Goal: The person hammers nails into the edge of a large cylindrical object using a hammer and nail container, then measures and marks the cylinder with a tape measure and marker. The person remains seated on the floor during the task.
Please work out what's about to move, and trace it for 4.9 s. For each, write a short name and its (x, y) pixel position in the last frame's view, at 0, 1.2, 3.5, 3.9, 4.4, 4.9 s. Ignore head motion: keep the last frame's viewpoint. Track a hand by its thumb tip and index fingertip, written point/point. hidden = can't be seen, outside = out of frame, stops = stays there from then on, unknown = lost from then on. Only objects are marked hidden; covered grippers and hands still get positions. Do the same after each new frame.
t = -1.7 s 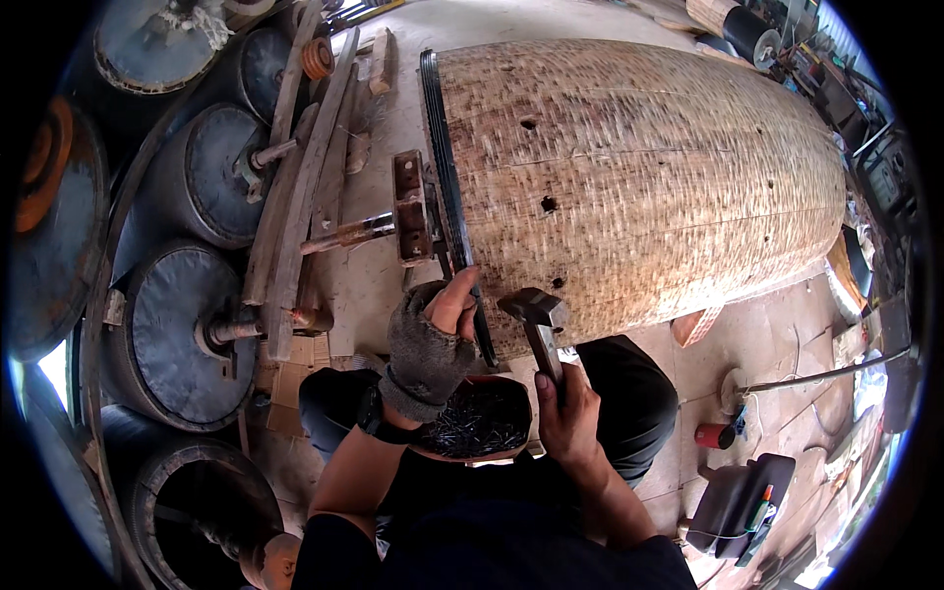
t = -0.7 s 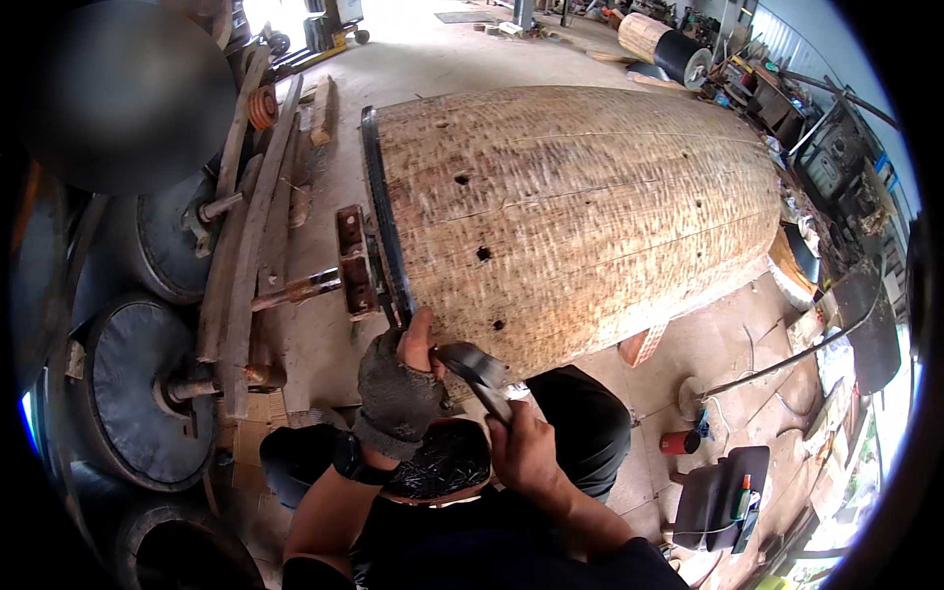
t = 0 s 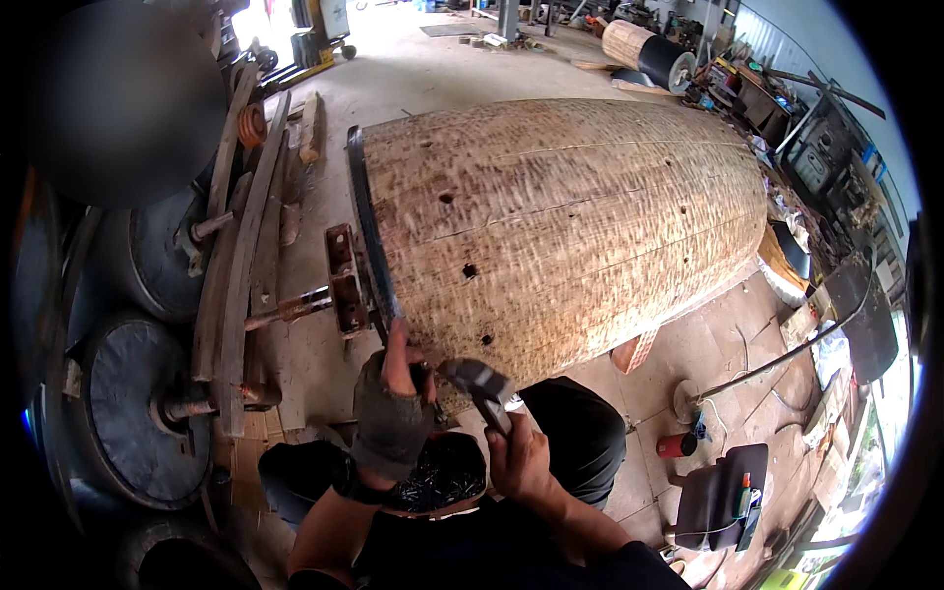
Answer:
hammer with dark steel head: (487, 401) (481, 373) (579, 432) (476, 374) (515, 403) (501, 410)
left hand: (423, 381)/(395, 325) (453, 477)/(440, 473) (398, 162)/(398, 152) (394, 152)/(389, 146) (374, 139)/(373, 136) (372, 138)/(370, 138)
right hand: (481, 431)/(496, 415) (489, 412)/(496, 409) (508, 432)/(510, 424) (485, 410)/(494, 406) (513, 441)/(520, 449) (506, 445)/(512, 449)

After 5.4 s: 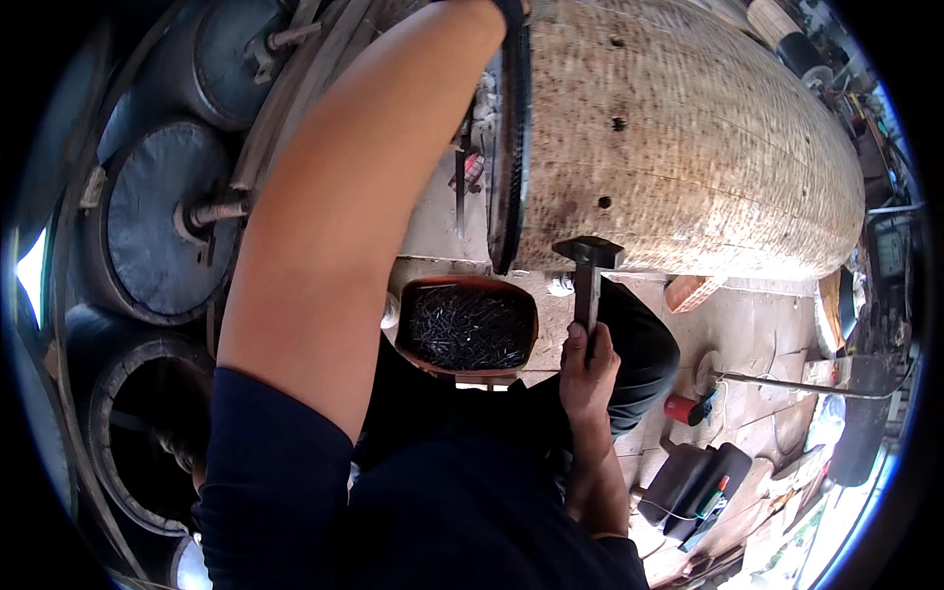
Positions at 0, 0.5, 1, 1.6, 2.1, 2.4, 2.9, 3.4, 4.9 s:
hammer with dark steel head: (587, 285) (559, 305) (524, 328) (532, 313) (490, 320) (495, 315) (469, 335) hidden (533, 322)
left hand: outside (449, 159)/(455, 125) (444, 348)/(459, 323) (338, 401)/(329, 404) (310, 479)/(295, 486) (281, 493)/(271, 492) (225, 518)/(215, 518) (259, 493)/(244, 490) (276, 285)/(234, 255)
right hand: (574, 322)/(574, 339) (550, 345)/(555, 348) (531, 356)/(548, 349) (516, 328)/(538, 302) (440, 362)/(455, 345) (442, 364)/(462, 339) (420, 379)/(441, 350) (381, 373)/(393, 343) (571, 417)/(583, 419)

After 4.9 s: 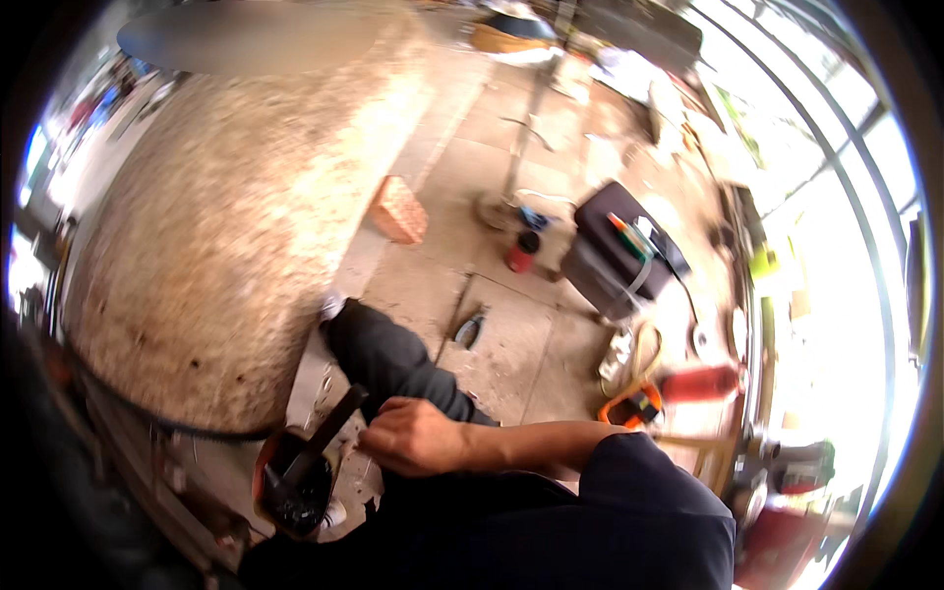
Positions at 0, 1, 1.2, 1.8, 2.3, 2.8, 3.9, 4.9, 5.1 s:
white marker pen: hidden (644, 241) (636, 242) (553, 266) (504, 353) (531, 391) (313, 518) (310, 408) (309, 466)
yellow tape measure: hidden (752, 448) (752, 448) (752, 448) (752, 448) hidden (328, 476) (301, 492) (301, 492)
left hand: (244, 578)/(216, 589) (254, 470)/(236, 466) (257, 476)/(239, 473) (366, 435)/(331, 404) (522, 378)/(516, 382) (516, 416)/(508, 407) (335, 526)/(319, 512) (316, 520)/(298, 514) (299, 505)/(274, 489)
right hand: (377, 456)/(383, 447) (651, 265)/(658, 250) (645, 269)/(652, 252) (558, 309)/(567, 300) (733, 394)/(748, 392) (749, 433)/(756, 436) (363, 478)/(330, 468) (292, 413)/(298, 407) (302, 475)/(279, 448)

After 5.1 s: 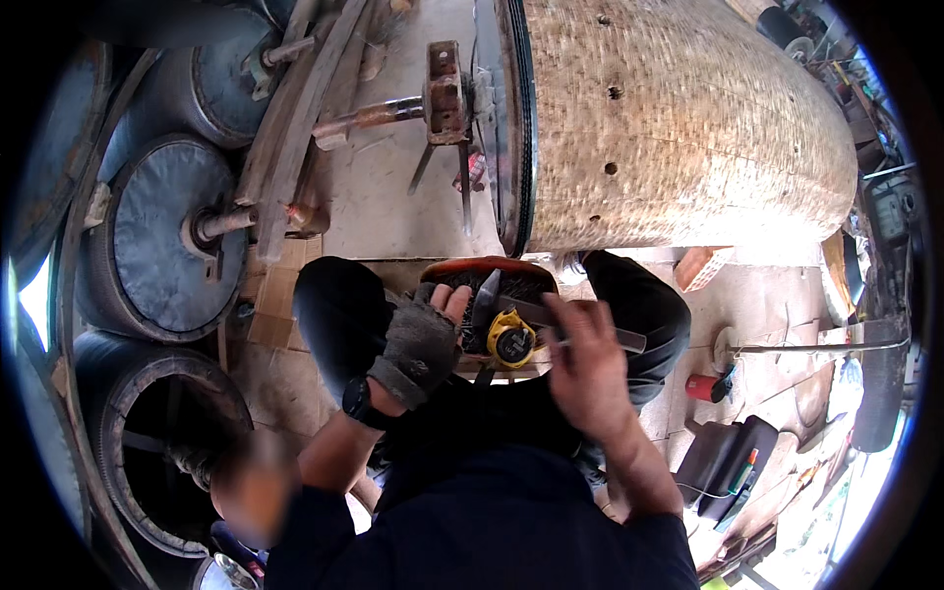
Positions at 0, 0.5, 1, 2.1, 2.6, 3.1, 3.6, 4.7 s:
white marker pen: (558, 342) (577, 346) (598, 349) (774, 290) (817, 253) (789, 189) (793, 196) (812, 191)
yellow tape measure: (510, 339) (512, 349) (551, 343) (537, 331) (557, 269) (476, 176) (515, 155) (487, 204)
left hand: (456, 324)/(464, 292) (512, 369)/(519, 307) (557, 378)/(565, 301) (517, 326)/(515, 319) (513, 276)/(518, 253) (418, 161)/(424, 168) (474, 166)/(487, 143) (484, 194)/(475, 185)
right hand: (546, 340)/(560, 302) (510, 391)/(536, 315) (568, 361)/(579, 330) (780, 257)/(764, 250) (814, 230)/(805, 230) (808, 163)/(803, 172) (809, 161)/(805, 166) (805, 178)/(812, 189)

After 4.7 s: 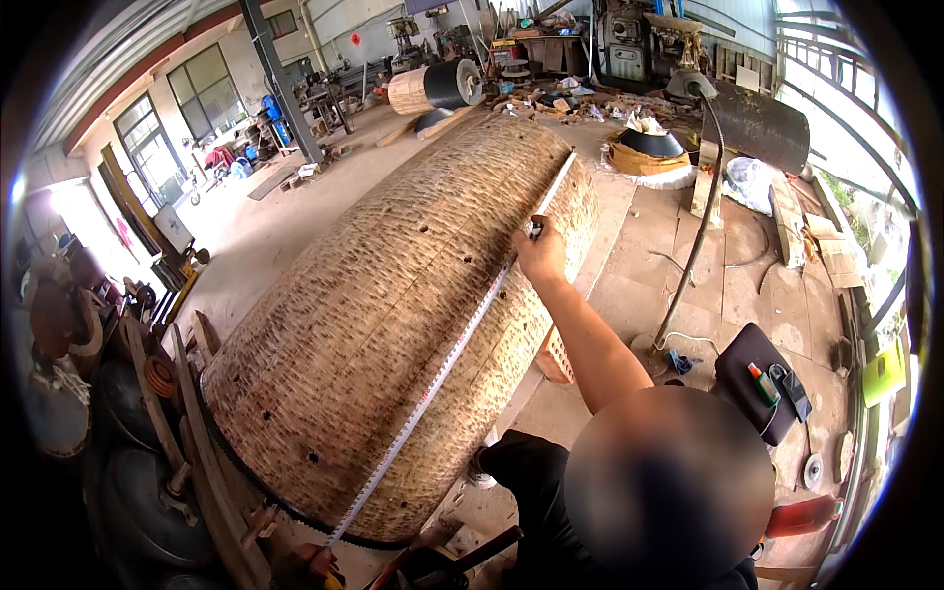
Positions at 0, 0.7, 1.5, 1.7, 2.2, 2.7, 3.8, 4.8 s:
white marker pen: (535, 229) (515, 209) (517, 212) (524, 210) (551, 231) (393, 463) (381, 461) (381, 461)
yellow tape measure: (327, 575) (323, 558) (306, 544) (308, 544) (325, 546) (318, 548) (309, 538) (307, 538)
left hand: (331, 559)/(328, 553) (281, 525)/(313, 535) (299, 518)/(307, 536) (306, 524)/(297, 529) (317, 519)/(306, 523) (311, 515)/(300, 530) (304, 510)/(296, 518) (303, 510)/(294, 513)
right hand: (519, 234)/(536, 223) (501, 209)/(521, 205) (505, 209)/(520, 201) (509, 208)/(525, 200) (544, 233)/(534, 221) (387, 473)/(379, 455) (359, 473)/(358, 455) (356, 472)/(359, 458)

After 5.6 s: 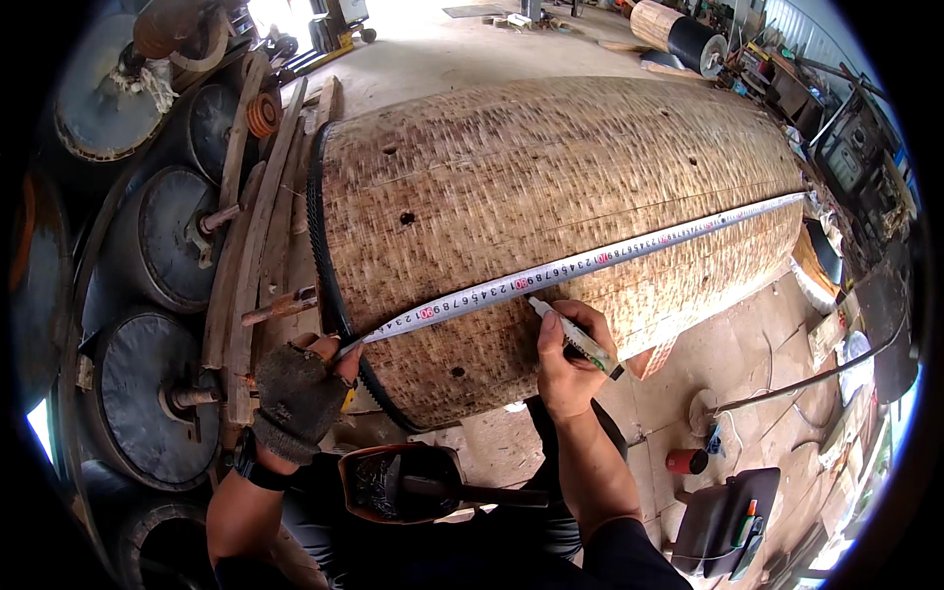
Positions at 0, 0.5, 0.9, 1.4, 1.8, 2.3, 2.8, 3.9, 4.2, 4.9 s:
white marker pen: (577, 338) (577, 337) (581, 338) (640, 313) (639, 312) (638, 314) (695, 296) (688, 288) (722, 284) (724, 272)
yellow tape measure: (345, 392) (344, 394) (346, 390) (340, 394) (341, 392) (340, 390) (334, 395) (318, 395) (306, 392) (332, 390)
left hand: (355, 356)/(335, 348) (354, 355)/(336, 350) (355, 351)/(336, 354) (350, 348)/(334, 352) (351, 348)/(333, 346) (348, 348)/(332, 346) (340, 345)/(330, 341) (317, 337)/(307, 335) (298, 345)/(298, 331) (335, 353)/(331, 337)
right hand: (545, 317)/(558, 307) (542, 317)/(554, 306) (548, 317)/(560, 308) (622, 289)/(627, 287) (617, 285)/(623, 284) (616, 286)/(621, 284) (685, 270)/(681, 273) (677, 266)/(676, 268) (716, 261)/(708, 264) (718, 248)/(710, 251)

